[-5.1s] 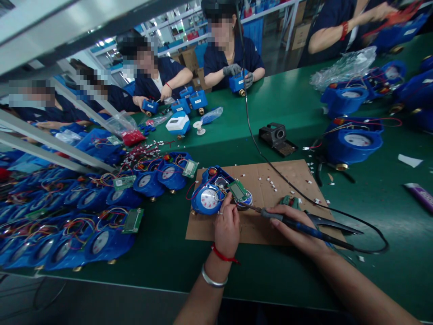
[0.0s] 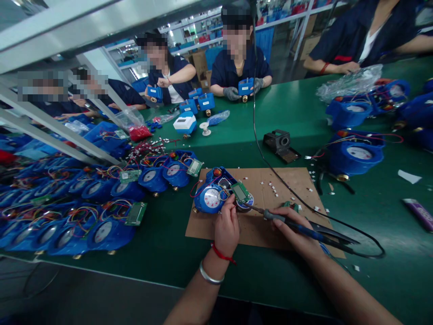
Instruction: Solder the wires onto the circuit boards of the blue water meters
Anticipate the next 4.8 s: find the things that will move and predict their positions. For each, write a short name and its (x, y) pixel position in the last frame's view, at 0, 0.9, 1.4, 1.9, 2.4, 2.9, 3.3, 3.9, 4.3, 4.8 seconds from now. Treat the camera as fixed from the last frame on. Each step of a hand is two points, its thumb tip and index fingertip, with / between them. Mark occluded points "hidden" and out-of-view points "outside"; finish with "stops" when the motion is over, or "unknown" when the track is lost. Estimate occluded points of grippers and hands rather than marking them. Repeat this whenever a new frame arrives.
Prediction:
blue-handled soldering iron: (292, 223) (289, 223) (290, 223) (290, 223) (291, 222) (291, 223) (289, 223) (293, 220) (312, 209) (306, 150)
left hand: (234, 210)/(238, 205) (234, 210)/(237, 205) (234, 211)/(238, 205) (234, 210)/(238, 204) (235, 211)/(238, 204) (235, 210)/(238, 204) (234, 210)/(238, 205) (234, 210)/(238, 205) (235, 212)/(239, 207) (201, 249)/(205, 242)
right hand: (275, 221)/(270, 214) (272, 221)/(267, 214) (274, 221)/(269, 213) (273, 220)/(269, 213) (274, 220)/(269, 212) (274, 221)/(270, 214) (273, 221)/(268, 214) (278, 218)/(275, 208) (296, 199)/(295, 191) (294, 144)/(299, 144)

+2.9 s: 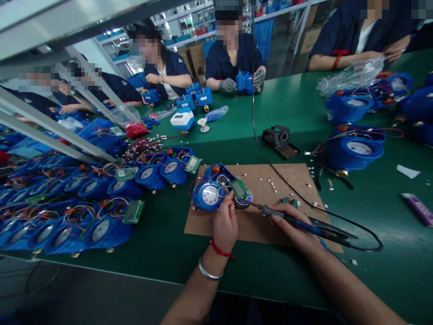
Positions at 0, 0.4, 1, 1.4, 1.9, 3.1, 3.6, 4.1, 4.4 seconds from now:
blue-handled soldering iron: (290, 218) (288, 218) (292, 216) (311, 204) (306, 145) (301, 142) stops
green and black wire stripper: (316, 223) (316, 223) (316, 223) (316, 223) (316, 223) (316, 223) (309, 226) (309, 218) (270, 207)
thin red and black wire: hidden hidden hidden hidden hidden hidden (215, 162) (249, 191) (254, 198)
left hand: (233, 207)/(236, 201) (233, 207)/(237, 201) (233, 207)/(237, 202) (234, 209)/(237, 203) (200, 246)/(204, 239) (187, 188)/(195, 187) (215, 175)/(219, 174) (250, 192)/(257, 193) (256, 204)/(263, 207)
right hand: (273, 217)/(269, 210) (271, 217)/(267, 211) (277, 214)/(274, 204) (295, 195)/(294, 187) (294, 139)/(298, 139) (279, 173)/(277, 170) (311, 241)/(310, 219) (303, 237)/(285, 212) (268, 213)/(262, 199)

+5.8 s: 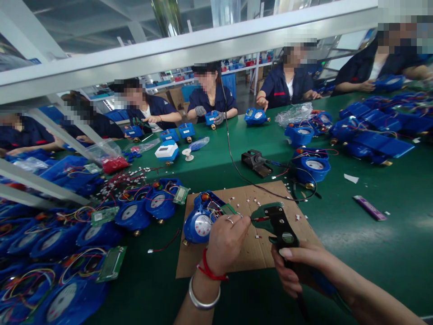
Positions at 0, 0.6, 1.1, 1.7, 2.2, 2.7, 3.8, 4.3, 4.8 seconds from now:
green and black wire stripper: (286, 238) (289, 243) (292, 222) (301, 227) stops
thin red and black wire: (252, 219) (236, 221) (206, 240) (210, 241) (215, 243) (235, 243) (221, 247) (225, 248) (220, 249)
left hand: (247, 224)/(250, 223) (236, 226)/(240, 225) (205, 258)/(212, 255) (212, 249)/(212, 249) (219, 250)/(219, 251) (233, 247)/(236, 242) (221, 250)/(220, 249) (223, 250)/(224, 250) (220, 253)/(224, 252)
right hand: (280, 251)/(281, 266) (278, 256)/(277, 265) (295, 230)/(293, 214) (228, 271)/(219, 259) (242, 252)/(242, 257) (243, 249)/(237, 250) (249, 248)/(240, 240) (265, 171)/(266, 169) (276, 157)/(276, 158)

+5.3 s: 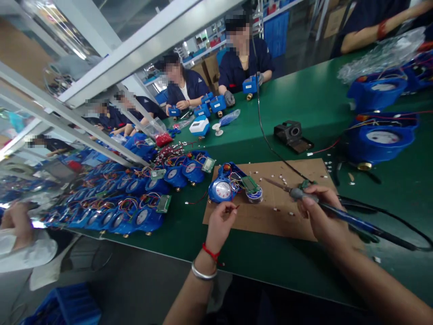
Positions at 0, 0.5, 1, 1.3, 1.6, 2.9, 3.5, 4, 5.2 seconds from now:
blue-handled soldering iron: (323, 207) (318, 212) (308, 210) (307, 209) (307, 209) (310, 208) stops
thin red and black wire: (236, 207) (239, 207) (241, 209) (241, 208) (241, 209) (243, 210) (243, 209) (241, 209) (244, 211)
left hand: (236, 210)/(236, 210) (240, 210)/(242, 211) (242, 211)/(242, 213) (242, 210)/(242, 212) (242, 210)/(242, 212) (243, 211)/(244, 213) (244, 211)/(245, 213) (242, 211)/(242, 212) (245, 213)/(245, 216)
right hand: (303, 198)/(307, 193) (289, 210)/(289, 208) (280, 209)/(280, 211) stops

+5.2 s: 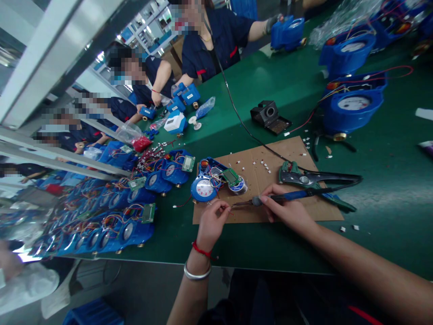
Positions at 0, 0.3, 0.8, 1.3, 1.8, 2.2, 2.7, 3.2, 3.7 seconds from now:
blue-handled soldering iron: (283, 197) (288, 196) (319, 139) (302, 144) (303, 147) (336, 120) (357, 108) (361, 85) (327, 145)
blue water meter with loose wires: (350, 107) (350, 107) (350, 107) (350, 107) (350, 107) (350, 107) (333, 109) (338, 94) (349, 86)
left hand: (229, 208)/(230, 211) (228, 208)/(228, 210) (220, 211)/(223, 209) (222, 208)/(224, 206) (223, 206)/(226, 204) stops
right hand: (259, 197)/(263, 201) (265, 194)/(267, 196) (295, 135)/(294, 130) (287, 145)/(284, 138) (289, 148)/(288, 141) (326, 113)/(318, 124) (334, 107)/(340, 90) (333, 103)/(345, 79) (304, 138)/(302, 138)

